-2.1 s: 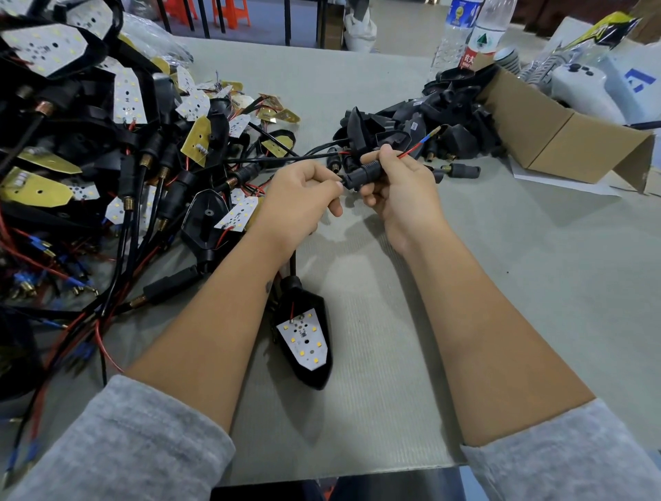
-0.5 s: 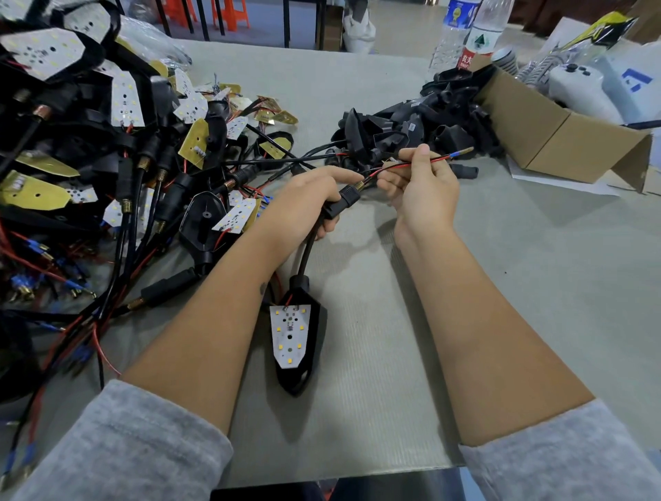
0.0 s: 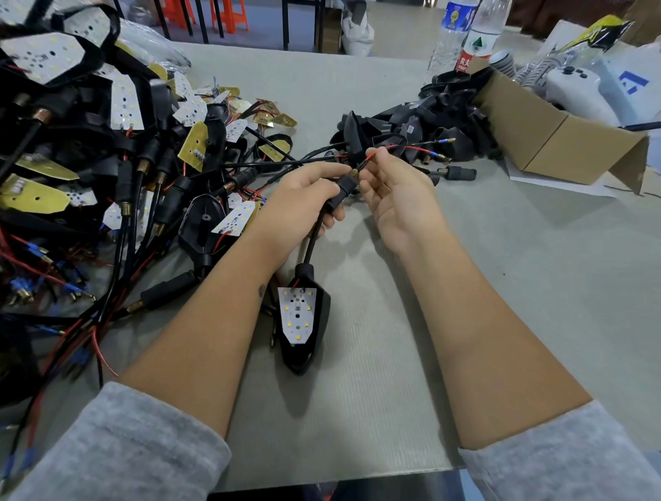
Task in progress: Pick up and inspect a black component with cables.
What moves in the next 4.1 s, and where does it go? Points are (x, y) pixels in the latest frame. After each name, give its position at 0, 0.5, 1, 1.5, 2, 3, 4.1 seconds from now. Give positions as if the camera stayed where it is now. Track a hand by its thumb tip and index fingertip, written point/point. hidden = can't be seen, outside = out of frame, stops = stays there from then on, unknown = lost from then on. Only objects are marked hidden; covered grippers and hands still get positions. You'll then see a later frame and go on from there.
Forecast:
black turn signal lamp with stem and cable: (299, 318) (295, 295) (307, 261) (300, 243) (320, 192) (321, 195) (339, 166)
left hand: (332, 185)/(354, 170) (336, 190)/(361, 182) (338, 198)/(363, 188) (320, 181)/(335, 175) (318, 166)/(334, 174) (328, 175)/(340, 168) (311, 156)/(313, 162)
right hand: (377, 153)/(368, 156) (391, 151)/(382, 160) (428, 152)/(418, 157) (342, 167)/(339, 179) (374, 150)/(372, 154) (392, 141)/(365, 151) (364, 160)/(382, 152)

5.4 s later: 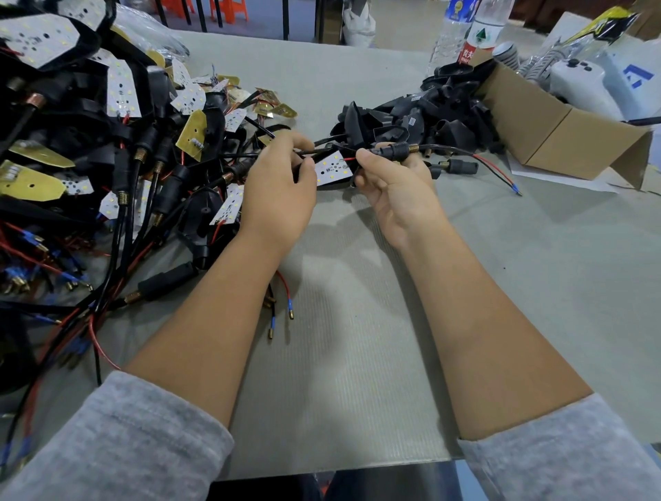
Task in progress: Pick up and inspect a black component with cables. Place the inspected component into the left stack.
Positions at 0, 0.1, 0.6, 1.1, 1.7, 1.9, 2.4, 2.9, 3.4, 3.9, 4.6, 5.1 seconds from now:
black turn signal lamp with stem and cable: (333, 168) (334, 171) (326, 176) (324, 177) (305, 138) (286, 130) outside outside outside stops
left hand: (306, 156)/(313, 146) (312, 154)/(322, 154) (313, 152)/(324, 153) (312, 152)/(324, 157) (313, 134)/(324, 142) (294, 122)/(316, 134) outside/(88, 16) outside (75, 43)/(57, 6) (47, 27)/outside (272, 199)/(265, 181) (242, 207)/(256, 164)
right hand: (355, 156)/(379, 152) (355, 158)/(376, 153) (408, 141)/(396, 151) (408, 142)/(409, 154) (405, 149)/(406, 160) (388, 145)/(389, 155) (167, 110)/(137, 99) (24, 63)/(6, 49) (104, 118)/(65, 113) (267, 100)/(243, 96) (262, 212)/(245, 202) (289, 186)/(282, 166)

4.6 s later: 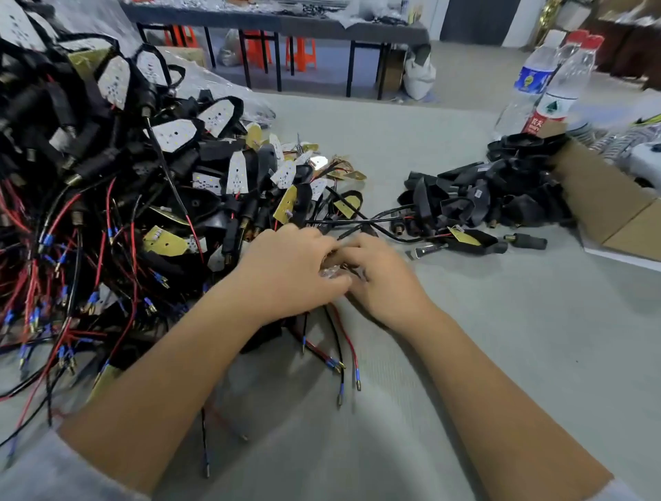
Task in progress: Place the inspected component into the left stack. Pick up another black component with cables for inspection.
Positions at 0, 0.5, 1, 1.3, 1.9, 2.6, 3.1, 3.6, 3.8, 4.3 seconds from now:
white and yellow LED board with cable: (464, 237) (464, 237) (464, 237) (482, 251) (482, 247) (562, 249) (538, 245) (499, 236) (492, 226) (454, 212)
black lamp shell with rubber stem: (477, 243) (477, 243) (477, 243) (477, 243) (477, 243) (567, 273) (568, 270) (558, 251) (556, 250) (580, 274)
left hand: (349, 269)/(341, 249) (320, 272)/(336, 234) (311, 276)/(304, 260) (369, 257)/(375, 226) (325, 177)/(319, 170) (346, 208)/(366, 174) (431, 220)/(447, 223) (413, 210)/(434, 217) (401, 215)/(426, 214) (423, 233)/(446, 220)
right hand: (335, 276)/(321, 264) (361, 253)/(355, 234) (364, 253)/(363, 234) (408, 246)/(409, 229) (408, 235)/(400, 217) (487, 243)/(477, 222) (471, 226)/(456, 212) (548, 268)/(550, 254) (546, 271)/(540, 253) (469, 227)/(458, 223)

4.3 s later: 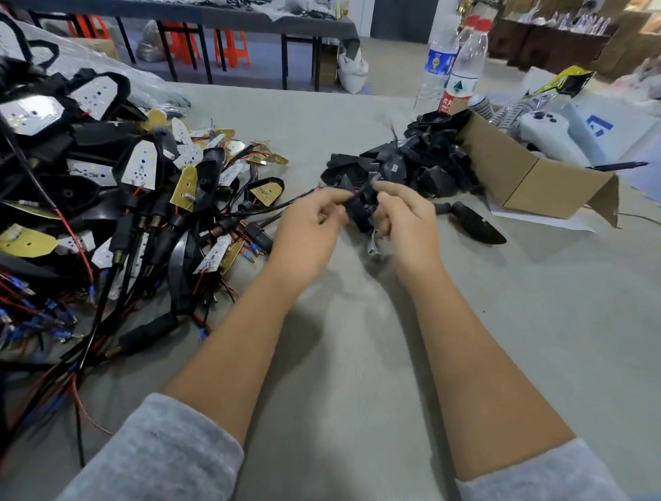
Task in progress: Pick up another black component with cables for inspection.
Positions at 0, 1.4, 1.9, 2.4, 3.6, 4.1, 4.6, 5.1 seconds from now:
white and yellow LED board with cable: (370, 186) (495, 226) (494, 236) (472, 211) (515, 266) (530, 262) stops
black plastic lamp shell: hidden (340, 202) (340, 202) (326, 207) (329, 203) (333, 204) (338, 186) (335, 201)
left hand: (336, 207)/(357, 192) (340, 219)/(351, 221) (320, 222)/(329, 192) (323, 213)/(330, 184) (327, 199)/(323, 203) (321, 195)/(329, 182) (315, 194)/(315, 173) (320, 203)/(323, 179)
right hand: (380, 197)/(368, 194) (362, 204)/(354, 204) (358, 201)/(346, 218) (367, 185)/(332, 196) (365, 191)/(358, 198) (402, 179)/(384, 187) (382, 184)/(368, 194) (385, 183)/(371, 187)

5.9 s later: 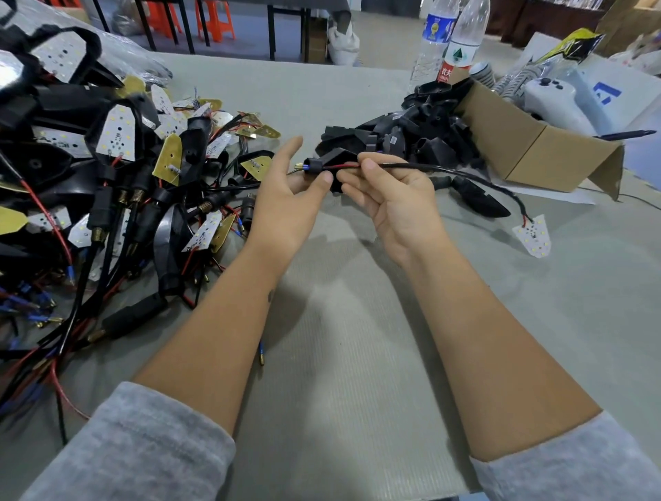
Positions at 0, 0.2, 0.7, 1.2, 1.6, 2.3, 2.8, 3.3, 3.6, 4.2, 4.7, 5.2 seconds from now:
white and yellow LED board with cable: (533, 237) (524, 234) (523, 235) (501, 216) (514, 219) (464, 193) (406, 170) (391, 159) (373, 168) (349, 177) (346, 178) (350, 182)
black plastic lamp shell: (336, 165) (343, 159) (357, 158) (332, 172) (348, 180) (338, 161) (297, 139) (297, 147) (303, 153) (333, 179) stops
left hand: (327, 173)/(303, 136) (328, 163)/(301, 137) (324, 153)/(348, 136) (288, 155)/(301, 139) (318, 163)/(336, 159) (293, 152)/(316, 146) (241, 146)/(269, 136) (239, 151)/(270, 144) (258, 144)/(276, 148) (300, 161)/(322, 155) (318, 164)/(326, 156) (323, 170)/(327, 165)
right hand: (364, 166)/(357, 160) (354, 168)/(345, 169) (355, 166)/(348, 169) (374, 154)/(367, 161) (373, 156)/(378, 164) (363, 155)/(362, 179) (372, 186)/(376, 199) (401, 170)/(392, 162) (383, 184)/(372, 177) (361, 176)/(355, 186) (354, 171)/(345, 186) (358, 175)/(351, 194)

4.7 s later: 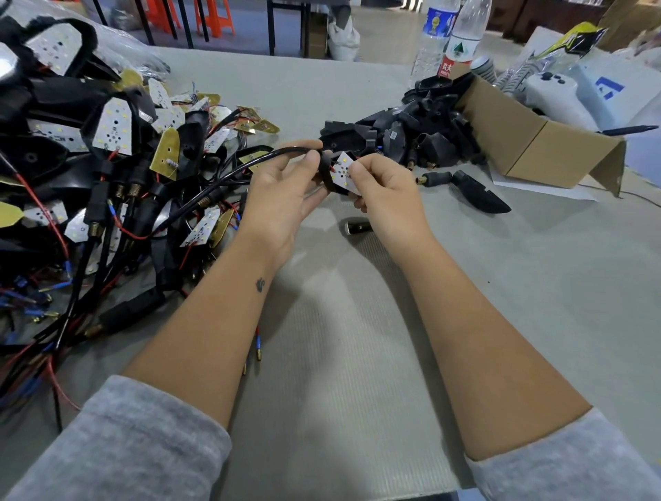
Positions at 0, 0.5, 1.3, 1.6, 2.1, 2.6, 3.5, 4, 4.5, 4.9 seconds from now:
white and yellow LED board with cable: (345, 172) (349, 177) (338, 194) (324, 198) (325, 207) (316, 205) (339, 260) (337, 283) (342, 316) (358, 331)
black plastic lamp shell: (332, 174) (335, 177) (332, 190) (327, 202) (327, 212) (320, 209) (336, 270) (340, 287) (343, 298) (355, 316)
left hand: (317, 158)/(324, 150) (322, 165)/(326, 159) (302, 154)/(315, 153) (284, 148)/(299, 149) (289, 151)/(306, 157) (277, 151)/(299, 157) (357, 192)/(350, 204) (251, 143)/(276, 143) (226, 146)/(254, 146) (265, 154)/(282, 160)
right hand: (353, 166)/(344, 181) (357, 170)/(350, 189) (335, 173)/(360, 162) (327, 188)/(333, 179) (356, 182)/(354, 168) (303, 221)/(308, 176) (351, 164)/(345, 173) (315, 195)/(318, 206) (308, 224)/(316, 238) (348, 194)/(343, 178)

